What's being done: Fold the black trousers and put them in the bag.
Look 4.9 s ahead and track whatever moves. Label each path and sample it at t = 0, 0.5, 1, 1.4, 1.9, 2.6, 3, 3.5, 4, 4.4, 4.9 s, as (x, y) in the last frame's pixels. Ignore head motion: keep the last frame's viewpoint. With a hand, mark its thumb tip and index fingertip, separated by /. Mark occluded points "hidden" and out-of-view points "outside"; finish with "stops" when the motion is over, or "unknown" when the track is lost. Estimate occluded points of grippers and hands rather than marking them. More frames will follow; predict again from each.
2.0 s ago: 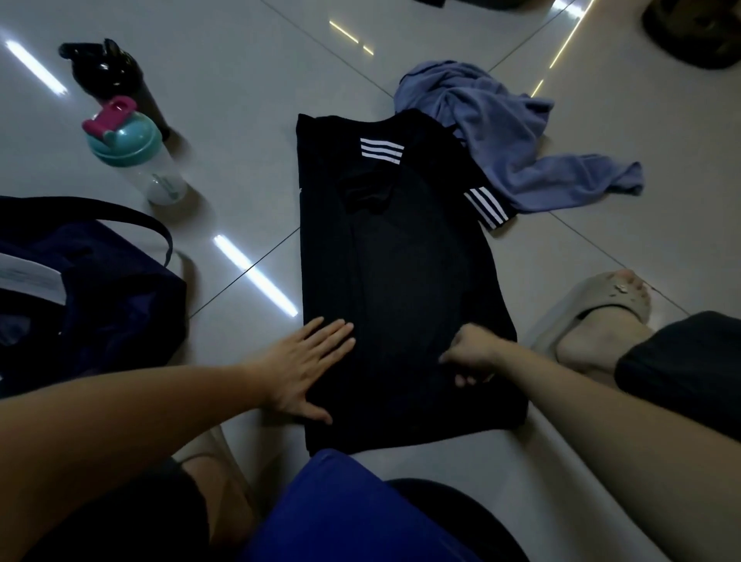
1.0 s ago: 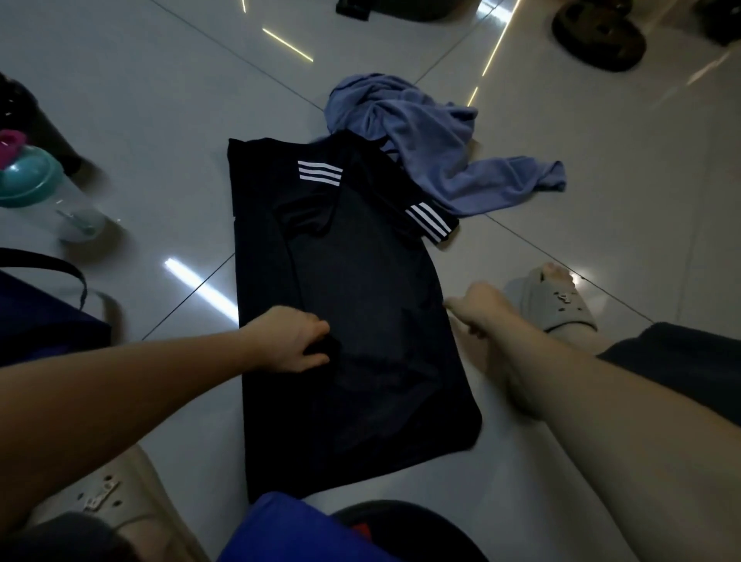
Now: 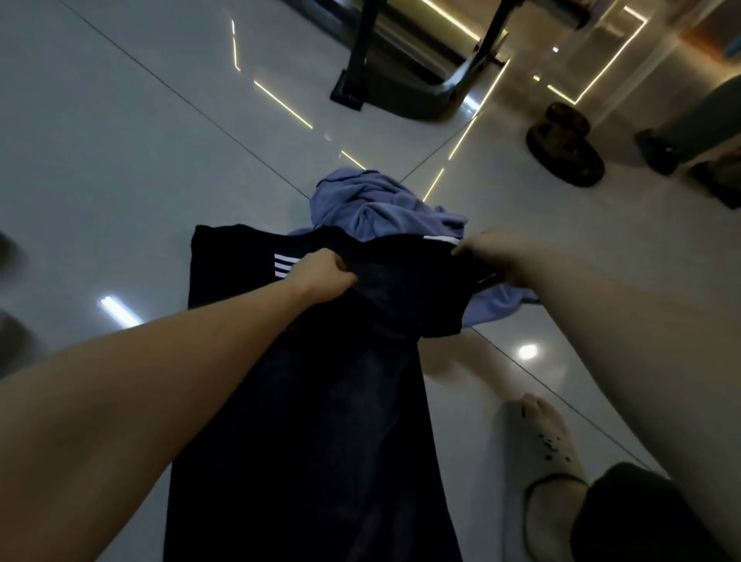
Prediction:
black garment with white stripes: (313, 400) (324, 412) (301, 393) (298, 386) (300, 380) (302, 377) (300, 378) (301, 405) (310, 430) (309, 435) (308, 436)
left hand: (356, 276)/(337, 287) (383, 265)/(385, 273) (299, 286)/(321, 278) (300, 277)/(323, 274) (290, 292)/(276, 297) (288, 279)/(283, 285) (269, 283)/(251, 280) (387, 424)/(373, 434) (405, 517)/(397, 534) (409, 552)/(416, 560) outside
right hand: (453, 256)/(457, 259) (371, 291)/(382, 294) (349, 254)/(326, 232) (356, 248)/(352, 254) (368, 227)/(373, 233) (376, 228)/(377, 230) (368, 230)/(367, 227) (412, 428)/(426, 432) outside outside outside

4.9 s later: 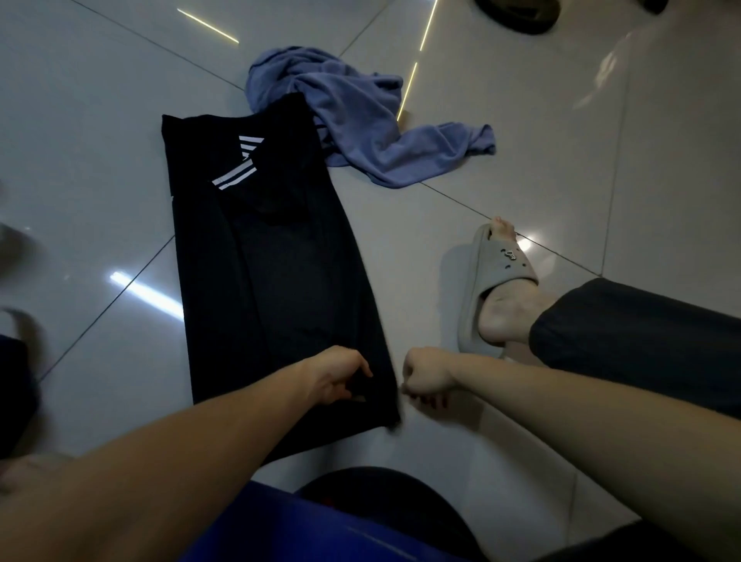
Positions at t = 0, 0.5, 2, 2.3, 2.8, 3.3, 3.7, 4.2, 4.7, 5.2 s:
black garment with white stripes: (278, 276) (275, 272) (284, 278) (293, 278) (288, 286) (285, 282) (276, 280) (277, 301) (270, 287) (275, 264)
left hand: (365, 379)/(372, 372) (367, 400)/(378, 394) (363, 421)/(368, 430) (324, 397)/(315, 403) (260, 422)/(233, 417) (217, 433)/(234, 425) (188, 417)/(188, 420) (173, 437)/(180, 448) (155, 361)/(152, 359) (184, 288)/(174, 294)
right hand: (404, 386)/(417, 399) (401, 385)/(401, 377) (409, 374)/(420, 390) (392, 417)/(402, 406) (383, 384)/(397, 379) (398, 386)/(398, 381) (404, 367)/(406, 370) (417, 371)/(396, 390) (376, 314)/(373, 321) (344, 249)/(349, 266)

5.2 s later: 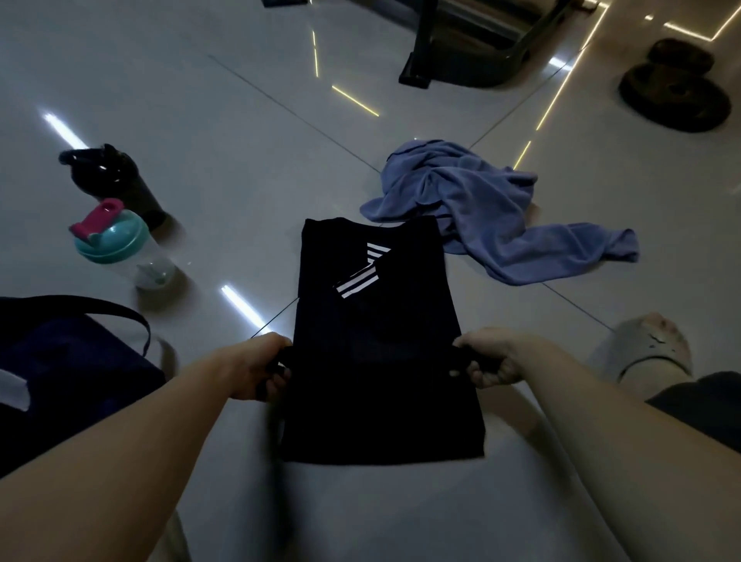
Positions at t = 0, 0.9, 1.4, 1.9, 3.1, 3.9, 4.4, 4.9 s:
black garment with white stripes: (377, 345) (377, 337) (378, 341) (379, 341) (379, 425) (378, 370) (377, 354) (375, 349)
left hand: (295, 355)/(286, 362) (317, 341)/(326, 339) (301, 375)/(289, 386) (303, 433)/(287, 443) (270, 433)/(271, 441) (291, 313)/(292, 310) (300, 287)/(298, 295) (359, 340)/(347, 304)
right hand: (451, 347)/(452, 366) (453, 357)/(456, 357) (463, 360)/(458, 361) (453, 429)/(477, 431) (514, 458)/(500, 451) (468, 330)/(465, 326) (455, 302)/(456, 308) (401, 350)/(404, 315)

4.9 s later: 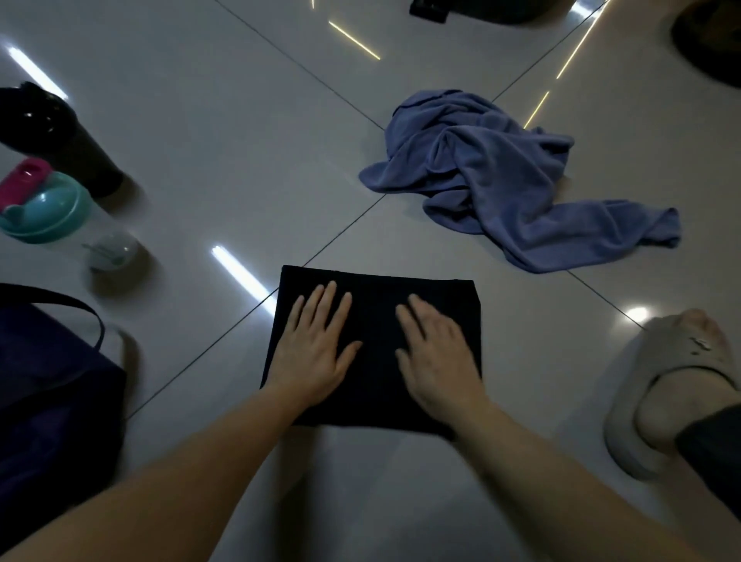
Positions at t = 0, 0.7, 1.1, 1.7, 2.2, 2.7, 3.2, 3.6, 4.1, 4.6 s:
black garment with white stripes: (374, 348) (387, 372) (390, 387) (395, 392) (396, 381) (377, 422) (352, 408) (337, 394) (339, 376) (337, 376)
left hand: (355, 338)/(342, 294) (382, 405)/(336, 352) (309, 387)/(309, 350) (298, 440)/(329, 405) (291, 429)/(309, 415) (325, 432)/(333, 432) (303, 401)/(304, 390) (286, 385)/(285, 368) (284, 324)/(275, 355) (251, 318)/(247, 341)
right hand: (403, 350)/(409, 309) (421, 419)/(409, 371) (404, 459)/(406, 398) (384, 529)/(401, 456) (414, 472)/(400, 446) (436, 485)/(427, 424) (411, 413)/(429, 420) (394, 365)/(398, 373) (409, 322)/(418, 357) (414, 322)/(429, 345)

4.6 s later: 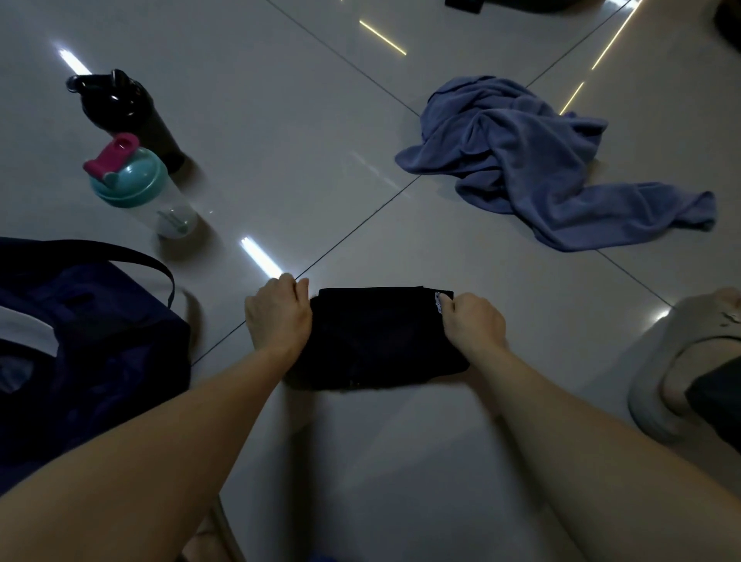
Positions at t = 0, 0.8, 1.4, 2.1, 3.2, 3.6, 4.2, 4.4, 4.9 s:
black garment with white stripes: (374, 337) (382, 332) (387, 338) (386, 338) (387, 293) (389, 240) (383, 356) stops
left hand: (299, 280)/(295, 301) (376, 328)/(357, 291) (373, 337)/(344, 293) (365, 334)/(355, 315) (387, 267)/(378, 224) (331, 224)/(336, 205) (340, 384)/(341, 368) (352, 410)/(352, 356) (361, 413)/(352, 361)
right hand: (446, 292)/(459, 315) (399, 350)/(408, 307) (425, 318)/(446, 294) (433, 325)/(448, 307) (394, 263)/(411, 258) (422, 221)/(429, 213) (422, 392)/(424, 378) (425, 387)/(425, 376) (419, 394)/(406, 355)

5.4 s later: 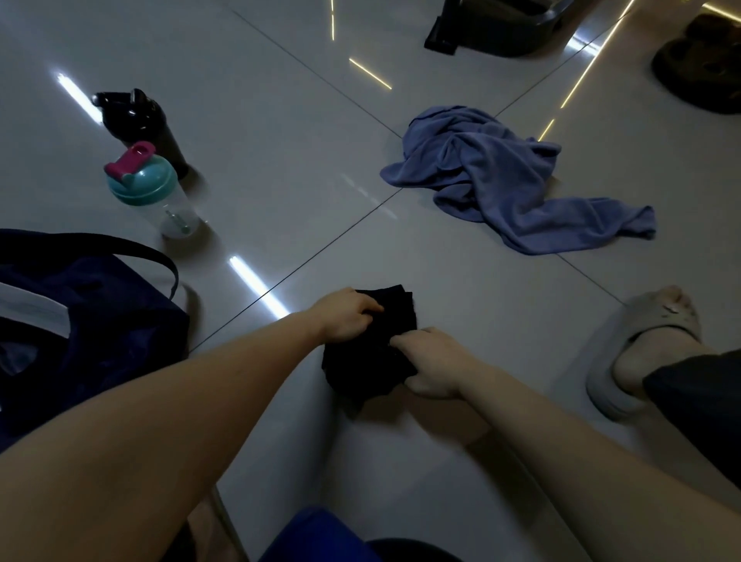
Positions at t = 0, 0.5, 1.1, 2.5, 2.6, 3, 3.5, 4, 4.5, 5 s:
black garment with white stripes: (370, 345) (369, 329) (384, 324) (362, 344) (363, 341) (387, 304) (257, 210) outside outside outside
left hand: (363, 316)/(379, 308) (388, 282)/(378, 317) (370, 302)/(374, 282) (338, 346)/(364, 318) (338, 336)/(367, 310) (342, 285)/(392, 265) (253, 113)/(253, 111) outside outside outside
right hand: (405, 376)/(402, 361) (392, 318)/(400, 318) (387, 300)/(407, 309) (375, 331)/(378, 332) (372, 329)/(379, 321) (384, 289)/(373, 291) (295, 207)/(266, 163) outside outside outside

